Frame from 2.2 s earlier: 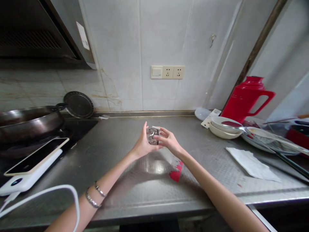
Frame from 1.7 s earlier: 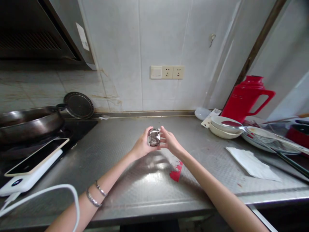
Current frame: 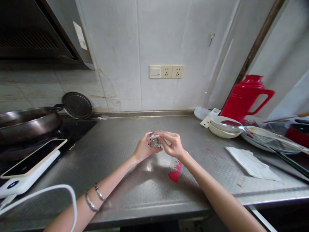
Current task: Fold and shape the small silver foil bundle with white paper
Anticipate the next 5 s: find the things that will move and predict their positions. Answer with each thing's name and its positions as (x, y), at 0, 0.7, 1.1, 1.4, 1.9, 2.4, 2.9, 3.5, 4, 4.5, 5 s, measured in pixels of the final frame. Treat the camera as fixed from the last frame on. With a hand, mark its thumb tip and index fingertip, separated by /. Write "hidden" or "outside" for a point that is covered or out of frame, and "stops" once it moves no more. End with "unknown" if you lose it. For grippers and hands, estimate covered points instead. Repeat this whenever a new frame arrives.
small shiny silver bundle: hidden (155, 141) (153, 141) (153, 139) (152, 138) (150, 135) (152, 139) (149, 134) (152, 134) (153, 134) (152, 138)
small folded white paper: (154, 137) (154, 135) (151, 138) (153, 141) (154, 131) (158, 128) (153, 133) (151, 137) (154, 125) (156, 125) (156, 129)
right hand: (160, 139)/(154, 138) (159, 137)/(152, 136) (157, 144)/(150, 143) (159, 141)/(152, 142) (159, 134)/(154, 133) (162, 131)/(158, 131) (157, 137)/(152, 137) (156, 140)/(151, 141) (158, 130)/(154, 127) (154, 135)/(154, 128) (155, 131)/(152, 134)

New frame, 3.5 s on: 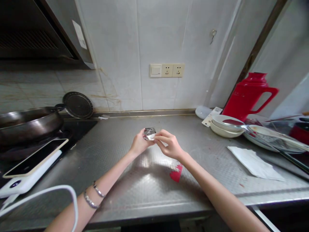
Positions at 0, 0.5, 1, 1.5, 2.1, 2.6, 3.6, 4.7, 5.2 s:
small shiny silver bundle: (150, 134) (152, 134) (154, 134) (153, 138) (154, 139) (153, 139) hidden (155, 140) (152, 136)
small folded white paper: (152, 137) (155, 125) (157, 124) (157, 129) (159, 127) (155, 131) (151, 138) (154, 133) (154, 140)
left hand: (157, 141)/(152, 132) (160, 143)/(154, 129) (160, 146)/(150, 125) (160, 150)/(151, 125) (162, 150)/(154, 132) (162, 148)/(153, 132) unknown
right hand: (157, 140)/(152, 141) (159, 129)/(155, 127) (155, 135)/(155, 127) (156, 130)/(153, 134) (163, 128)/(161, 130) (159, 133)/(154, 134) (156, 140)/(150, 141) (159, 138)/(153, 137) (158, 142)/(153, 143)

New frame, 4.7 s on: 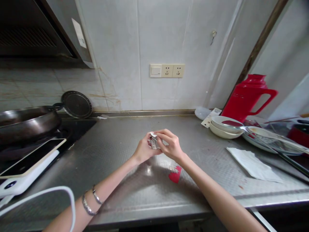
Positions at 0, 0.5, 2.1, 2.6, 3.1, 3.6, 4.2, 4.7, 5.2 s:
small folded white paper: (153, 134) (153, 141) (151, 138) (151, 144) (154, 129) (157, 128) (158, 130) (155, 128) (149, 138)
left hand: (163, 150)/(157, 135) (160, 144)/(153, 134) (158, 147)/(152, 134) (157, 146)/(151, 133) (159, 144)/(151, 132) (159, 153)/(147, 123) (161, 151)/(153, 128) (162, 152)/(154, 130) (160, 149)/(154, 131)
right hand: (158, 138)/(153, 138) (157, 143)/(153, 144) (154, 143)/(150, 143) (155, 145)/(154, 149) (157, 134)/(153, 131) (155, 134)/(155, 131) (157, 132)/(156, 135) (158, 131)/(153, 129) (155, 140)/(147, 138)

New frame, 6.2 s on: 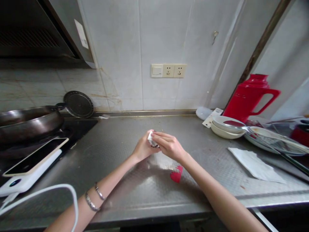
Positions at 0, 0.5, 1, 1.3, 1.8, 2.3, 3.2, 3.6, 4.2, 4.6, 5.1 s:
small folded white paper: (150, 136) (151, 136) (154, 131) (158, 131) (159, 127) (151, 136) (155, 129) (155, 129) (159, 132) (161, 137) (157, 128)
left hand: (161, 150)/(154, 131) (161, 147)/(154, 132) (163, 144)/(156, 135) (163, 145)/(156, 138) (164, 148)/(157, 143) (162, 147)/(160, 142) (161, 146)/(154, 133) (160, 147)/(151, 129) (161, 152)/(151, 127) (163, 152)/(153, 132) (162, 147)/(155, 131)
right hand: (157, 143)/(149, 140) (159, 138)/(151, 137) (160, 135)/(155, 135) (164, 131)/(159, 131) (164, 130)/(159, 127) (158, 139)/(150, 138) (159, 132)/(155, 132) (154, 142)/(154, 130) (155, 135)/(153, 134) (158, 132)/(157, 135) (161, 131)/(156, 130)

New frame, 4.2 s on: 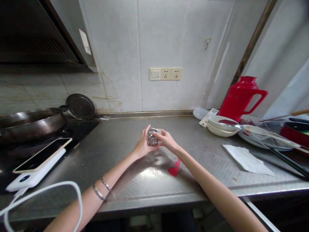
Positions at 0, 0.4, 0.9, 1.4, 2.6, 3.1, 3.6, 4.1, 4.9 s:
small shiny silver bundle: (153, 137) (153, 137) (154, 135) (149, 136) (150, 138) (152, 137) (147, 134) (150, 134) (152, 134)
small folded white paper: (157, 130) (159, 135) (156, 126) (150, 130) (147, 135) (151, 129) (144, 134) (158, 126) (154, 125)
left hand: (160, 148)/(150, 125) (161, 148)/(152, 130) (160, 144)/(153, 129) (156, 143)/(149, 130) (157, 146)/(153, 132) (159, 146)/(153, 132) (155, 140)/(149, 132) (157, 141)/(150, 130) (159, 147)/(146, 122)
right hand: (154, 133)/(152, 132) (157, 130)/(156, 133) (159, 129)/(155, 129) (156, 135)/(150, 131) (152, 139)/(145, 138) (156, 130)/(151, 129) (152, 139)/(143, 135) (162, 123)/(158, 124) (152, 131)/(152, 127)

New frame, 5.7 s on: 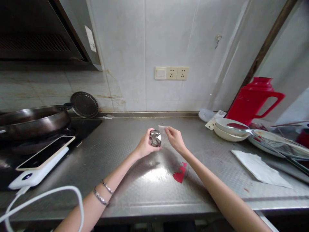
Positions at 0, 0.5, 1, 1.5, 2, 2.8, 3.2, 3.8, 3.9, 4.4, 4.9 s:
small folded white paper: (162, 129) (158, 131) (160, 127) (154, 132) (163, 124) (156, 129) (152, 134) (156, 129) (155, 129) (155, 131) (150, 138)
left hand: (162, 149)/(155, 132) (160, 150)/(155, 131) (161, 150)/(156, 130) (161, 149)/(158, 132) (163, 148)/(155, 133) (165, 149)/(158, 132) (164, 148)/(159, 135) (162, 144)/(156, 134) (161, 142)/(156, 135) (162, 147)/(156, 137) (160, 144)/(156, 136)
right hand: (164, 129)/(165, 136) (161, 133)/(156, 134) (164, 129)/(160, 130) (162, 136)/(154, 134) (167, 128)/(161, 127) (163, 132)/(156, 130) (162, 139)/(152, 135) (162, 134)/(155, 130) (161, 135)/(154, 131) (161, 135)/(154, 131) (158, 142)/(148, 140)

